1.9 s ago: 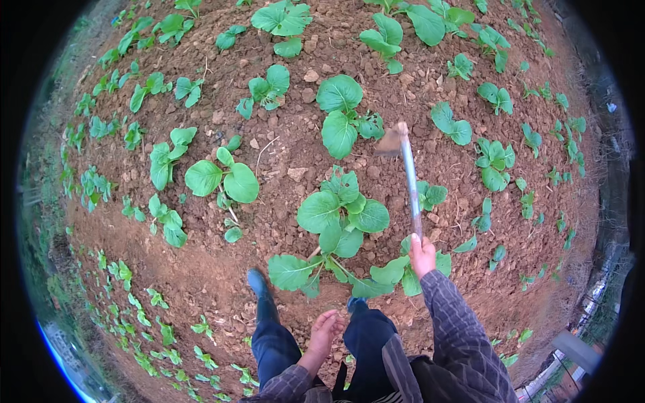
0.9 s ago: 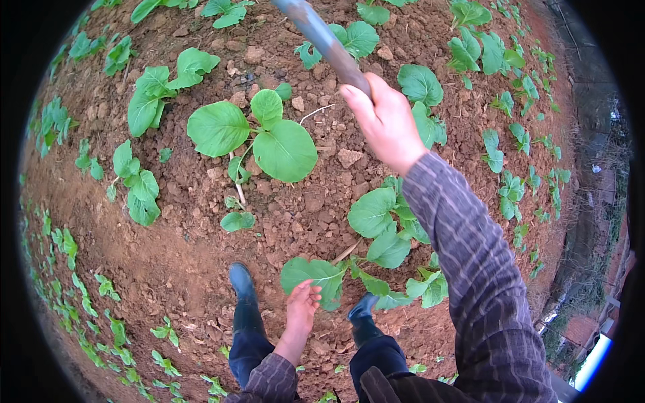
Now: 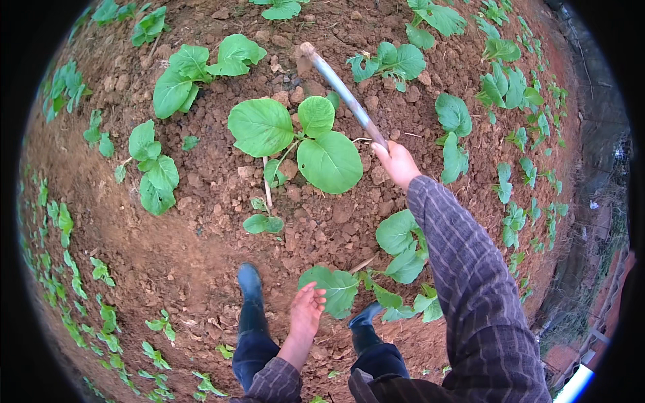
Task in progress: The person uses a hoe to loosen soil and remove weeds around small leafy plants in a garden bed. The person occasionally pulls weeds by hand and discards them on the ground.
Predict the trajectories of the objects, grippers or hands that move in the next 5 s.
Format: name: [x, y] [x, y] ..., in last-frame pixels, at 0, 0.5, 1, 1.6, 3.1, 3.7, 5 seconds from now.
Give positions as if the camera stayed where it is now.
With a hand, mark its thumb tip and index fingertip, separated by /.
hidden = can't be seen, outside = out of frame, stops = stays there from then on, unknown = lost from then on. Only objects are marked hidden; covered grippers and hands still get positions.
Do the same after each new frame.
short hoe with metal handle: [343, 93] [337, 23] [352, 69] [345, 139] [387, 261] [256, 237] [220, 279]
pale dry stick: [267, 184] [267, 184] [267, 184] [267, 184] [266, 166] [282, 299] [282, 299]
left hand: [310, 291]/[315, 286] [306, 287]/[311, 281] [304, 288]/[309, 283] [308, 299]/[311, 293] [278, 196]/[267, 196] [296, 336]/[286, 335] [305, 359]/[293, 351]
right hand: [374, 146]/[380, 155] [358, 88]/[360, 105] [399, 147]/[401, 161] [397, 252]/[406, 247] [412, 329]/[419, 325] [334, 262]/[350, 251] [284, 285]/[294, 273]

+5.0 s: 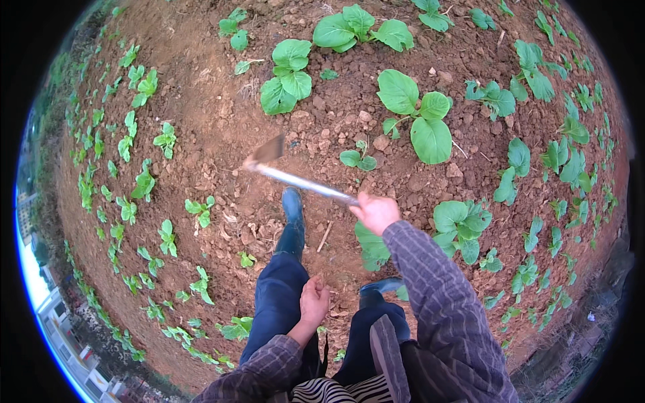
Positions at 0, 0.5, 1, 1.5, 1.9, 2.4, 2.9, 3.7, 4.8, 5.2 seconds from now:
short hoe with metal handle: [302, 183] [288, 171] [272, 200] [345, 196] [331, 213] [283, 196] [224, 157] [214, 85] [279, 17] [308, 46]
left hand: [326, 289]/[318, 279] [315, 278]/[308, 269] [319, 276]/[313, 269] [320, 277]/[313, 270] [325, 289]/[320, 278] [318, 279]/[314, 270] [286, 249]/[284, 239] [186, 188]/[186, 184] [181, 71]/[189, 70] [178, 92]/[184, 91]
right hand: [354, 211]/[365, 206] [352, 180]/[364, 172] [334, 209]/[349, 199] [383, 227]/[398, 225] [377, 236]/[388, 232] [347, 214]/[362, 207] [275, 178]/[294, 171] [249, 78]/[264, 73] [274, 49]/[279, 61] [283, 77]/[273, 86]

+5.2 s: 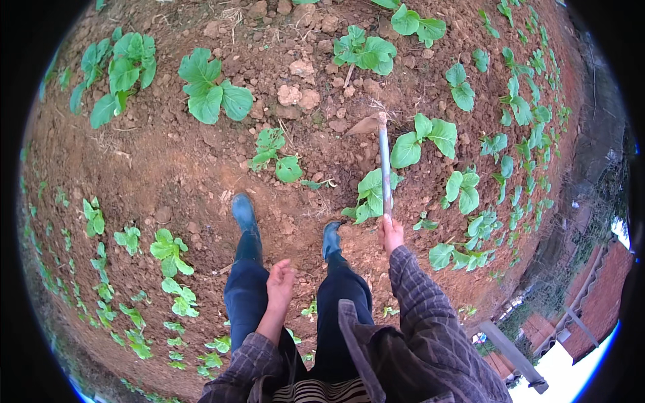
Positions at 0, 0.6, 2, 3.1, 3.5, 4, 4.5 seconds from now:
short hoe with metal handle: [385, 166] [385, 175] [470, 109] outside [406, 10] [329, 43] [346, 9]
left hand: [291, 270]/[288, 262] [271, 258]/[272, 252] [320, 219]/[319, 212] [317, 212]/[317, 204] [316, 213]/[315, 206] [310, 213]/[310, 208] [308, 208]/[308, 201]
right hand: [386, 213]/[383, 225] [380, 231]/[377, 241] [436, 145]/[427, 153] [384, 52]/[384, 61] [413, 71]/[410, 83] [318, 87]/[314, 102] [336, 41]/[333, 55]

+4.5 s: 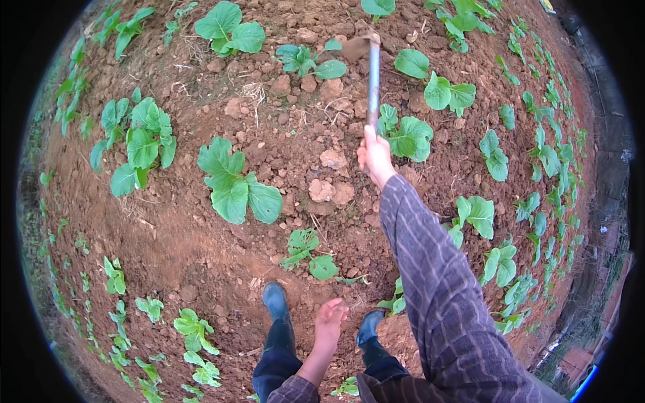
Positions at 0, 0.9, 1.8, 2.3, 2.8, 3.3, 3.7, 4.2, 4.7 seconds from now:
short hoe with metal handle: [374, 86] [432, 68] [420, 113] [367, 171] [369, 209] [398, 216] [418, 189] [412, 209] [366, 248]
left hand: [341, 309]/[341, 301] [340, 306]/[339, 298] [346, 311]/[345, 304] [351, 321]/[350, 313] [351, 320]/[350, 313] [353, 321]/[352, 314] [352, 324]/[351, 317] [353, 325]/[351, 317] [348, 324]/[345, 316]
right hand: [366, 125]/[364, 142] [397, 129]/[388, 144] [406, 204]/[401, 213] [404, 252]/[411, 251] [406, 264]/[411, 263] [409, 285]/[414, 285] [397, 289]/[397, 289] [404, 314]/[405, 313] [391, 311]/[397, 313]

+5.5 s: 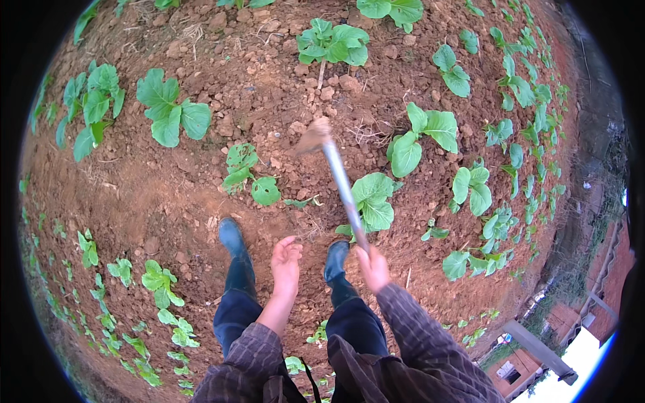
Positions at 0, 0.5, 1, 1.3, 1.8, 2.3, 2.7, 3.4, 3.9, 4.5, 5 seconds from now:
short hoe with metal handle: [342, 183] [445, 104] [424, 89] [405, 124] [398, 139] [346, 215] [415, 252] [415, 201] [477, 155] [466, 126] [486, 140]
left hand: [297, 248]/[294, 238] [297, 246]/[295, 238] [293, 247]/[291, 240] [289, 247]/[287, 240] [253, 276]/[250, 263] [133, 322]/[127, 311] [141, 349]/[134, 335] [205, 373]/[198, 360] [226, 371]/[214, 355] [206, 381]/[198, 362] [191, 363]/[185, 354]
right hand: [359, 254]/[363, 255] [388, 148]/[376, 160] [377, 130]/[364, 143] [372, 183]/[360, 196] [372, 218]/[370, 224] [361, 301]/[365, 299] [405, 318]/[403, 318] [402, 243]/[395, 249] [456, 198]/[444, 202] [446, 152]/[436, 161] [460, 182]/[448, 189]

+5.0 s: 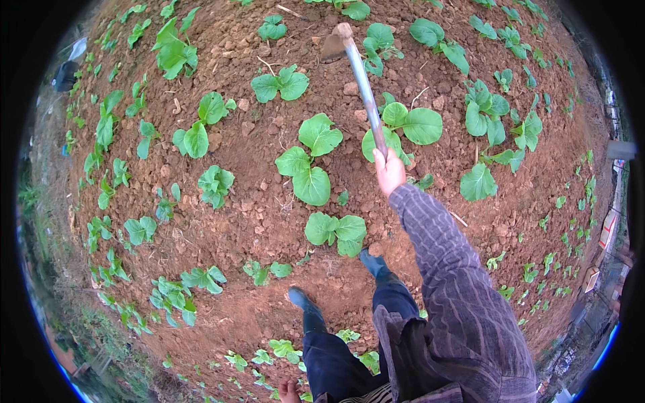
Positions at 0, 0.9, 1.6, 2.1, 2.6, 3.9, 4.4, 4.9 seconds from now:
short hoe with metal handle: [364, 88] [409, 218] [428, 323] [414, 303] [395, 277] [248, 277] [246, 287] [247, 284]
left hand: [292, 381]/[290, 377] [274, 376]/[273, 372] [249, 334]/[247, 331] [247, 343]/[248, 349] [363, 399]/[363, 398] outside [382, 394]/[382, 392] [387, 389]/[386, 388]
right hand: [375, 154]/[380, 161] [415, 273]/[418, 276] [415, 332]/[420, 333] [455, 322]/[466, 316] [422, 291]/[432, 268] [246, 266]/[243, 252] [246, 276]/[245, 262] [249, 271]/[247, 257]

